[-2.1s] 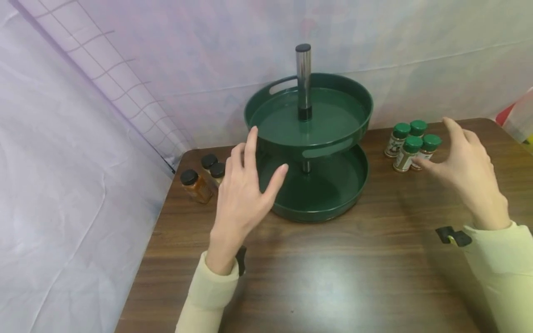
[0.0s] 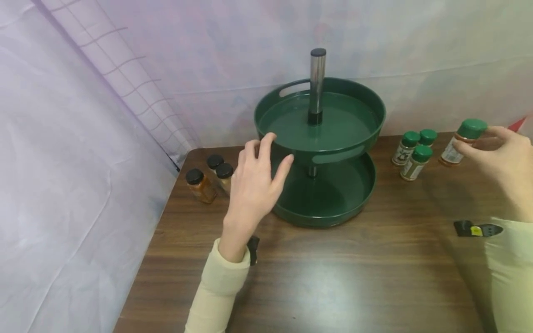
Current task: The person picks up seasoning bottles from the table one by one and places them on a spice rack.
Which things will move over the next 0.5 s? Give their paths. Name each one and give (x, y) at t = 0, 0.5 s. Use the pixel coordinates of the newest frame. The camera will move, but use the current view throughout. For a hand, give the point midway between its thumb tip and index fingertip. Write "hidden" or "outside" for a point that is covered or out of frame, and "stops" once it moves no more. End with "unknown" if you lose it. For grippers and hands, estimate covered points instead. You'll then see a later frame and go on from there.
green-capped bottle of red spice: (462, 142) (468, 98)
right hand: (462, 137) (465, 86)

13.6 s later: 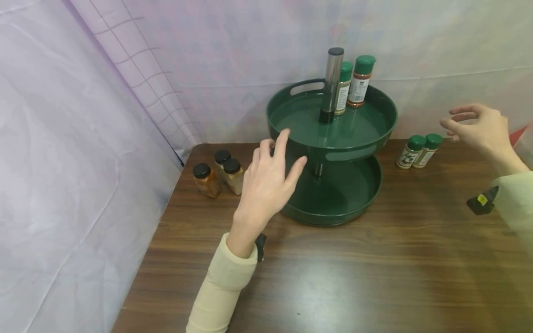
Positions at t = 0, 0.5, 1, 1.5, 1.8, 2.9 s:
green-capped bottle of beige spice: (427, 151) (427, 151) (427, 151) (434, 148) (450, 135) (442, 66)
right hand: (444, 114) (436, 134) (428, 144) (440, 135) (459, 121) (451, 47)

